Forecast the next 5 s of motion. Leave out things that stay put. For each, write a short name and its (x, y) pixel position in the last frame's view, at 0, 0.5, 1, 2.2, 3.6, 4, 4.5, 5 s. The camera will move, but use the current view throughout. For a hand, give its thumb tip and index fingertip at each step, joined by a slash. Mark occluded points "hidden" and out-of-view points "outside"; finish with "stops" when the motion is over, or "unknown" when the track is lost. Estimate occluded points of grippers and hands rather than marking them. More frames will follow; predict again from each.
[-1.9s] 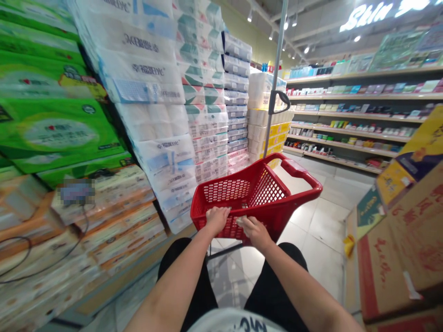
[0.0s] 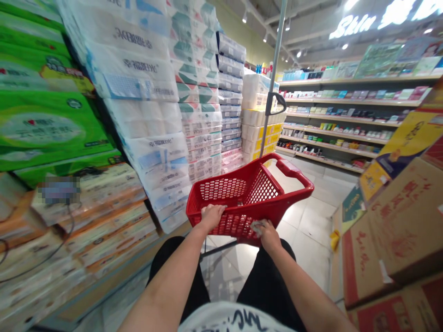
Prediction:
small white wiping cloth: (255, 221) (261, 218) (266, 213) (256, 213) (217, 226) (209, 230) (245, 224) (295, 190)
left hand: (223, 206)/(222, 212) (222, 207)/(222, 212) (222, 207)/(221, 213) (208, 209)/(208, 214) (216, 212)/(215, 221) (216, 213)/(215, 222) (215, 212)/(216, 219) (216, 210)/(215, 216)

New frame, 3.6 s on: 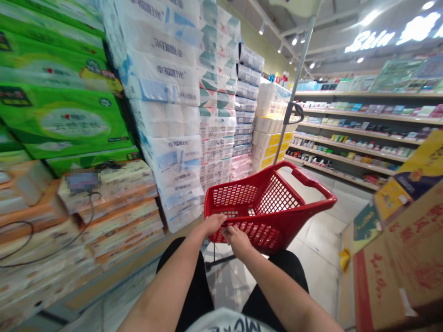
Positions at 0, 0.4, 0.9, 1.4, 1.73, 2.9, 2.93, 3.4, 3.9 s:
red shopping cart: (261, 209) (260, 210) (259, 210) (258, 208) (257, 202) (270, 202) (270, 202) (265, 203) hidden
small white wiping cloth: (226, 231) (219, 234) (255, 232) (310, 202) (300, 200) (261, 204) (261, 204) (272, 199) (257, 202)
left hand: (227, 217)/(225, 225) (227, 217)/(225, 227) (226, 216)/(226, 224) (227, 214)/(226, 220) (223, 199)/(222, 196) (246, 195)/(252, 195) (244, 194)/(250, 195) (245, 189)/(242, 194) unknown
right hand: (226, 237)/(222, 234) (220, 240)/(215, 236) (256, 235)/(252, 235) (315, 201)/(308, 198) (302, 202)/(300, 200) (266, 210)/(256, 201) (267, 210)/(256, 201) (274, 211)/(269, 196) (263, 212)/(255, 200)

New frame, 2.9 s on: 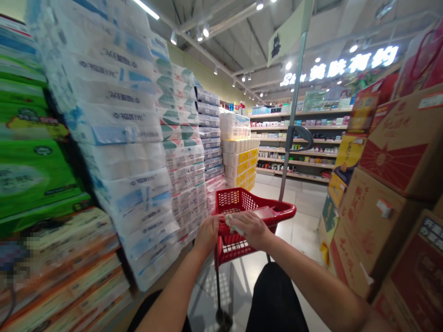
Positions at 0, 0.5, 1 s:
small white wiping cloth: (233, 224) (242, 216) (229, 223)
right hand: (240, 229)/(229, 223) (245, 227)/(238, 214) (236, 231)/(227, 221)

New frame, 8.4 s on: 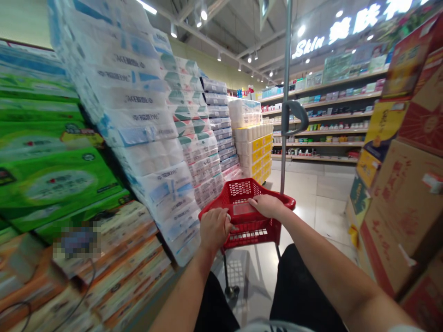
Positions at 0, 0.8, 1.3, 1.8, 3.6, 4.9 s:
small white wiping cloth: (230, 224) (230, 218) (232, 219) (227, 226) (232, 217) (244, 208)
left hand: (227, 215)/(227, 210) (225, 210)/(223, 216) (226, 213)/(226, 212) (223, 218)/(225, 214) (227, 210)/(225, 211) (239, 195)/(238, 187)
right hand: (249, 198)/(254, 206) (247, 198)/(252, 205) (248, 199)/(253, 205) (247, 200)/(253, 206) (247, 199)/(252, 205) (243, 205)/(240, 197)

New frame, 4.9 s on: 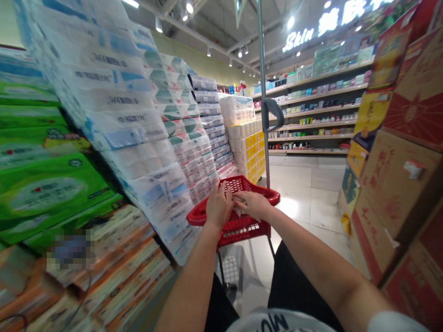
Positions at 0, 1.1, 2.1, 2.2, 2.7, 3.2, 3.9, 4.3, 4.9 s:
small white wiping cloth: (237, 205) (245, 195) (251, 193) (250, 194) (250, 196) (252, 198) (254, 197) (258, 202) (266, 197)
left hand: (231, 192)/(230, 185) (230, 199)/(227, 205) stops
right hand: (235, 202)/(233, 195) (244, 197)/(246, 196) (250, 196)/(253, 200) (250, 197)/(252, 200) (250, 198)/(253, 200) (252, 200)/(255, 202) (254, 198)/(256, 201) (256, 200)/(258, 202) (265, 199)/(263, 199)

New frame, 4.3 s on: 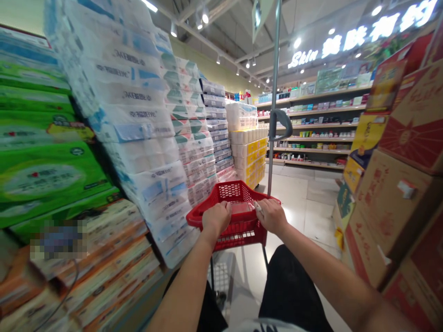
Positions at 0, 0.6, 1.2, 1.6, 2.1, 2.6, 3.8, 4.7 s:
small white wiping cloth: (258, 207) (266, 203) (271, 201) (278, 202) (271, 211) (260, 206) (252, 203) (247, 201)
right hand: (257, 205)/(258, 207) (266, 205)/(264, 205) (267, 197)/(267, 203) (277, 195)/(275, 197) (260, 203)/(262, 211) (260, 205)/(259, 205) (252, 205)/(251, 204) (247, 201)/(249, 205)

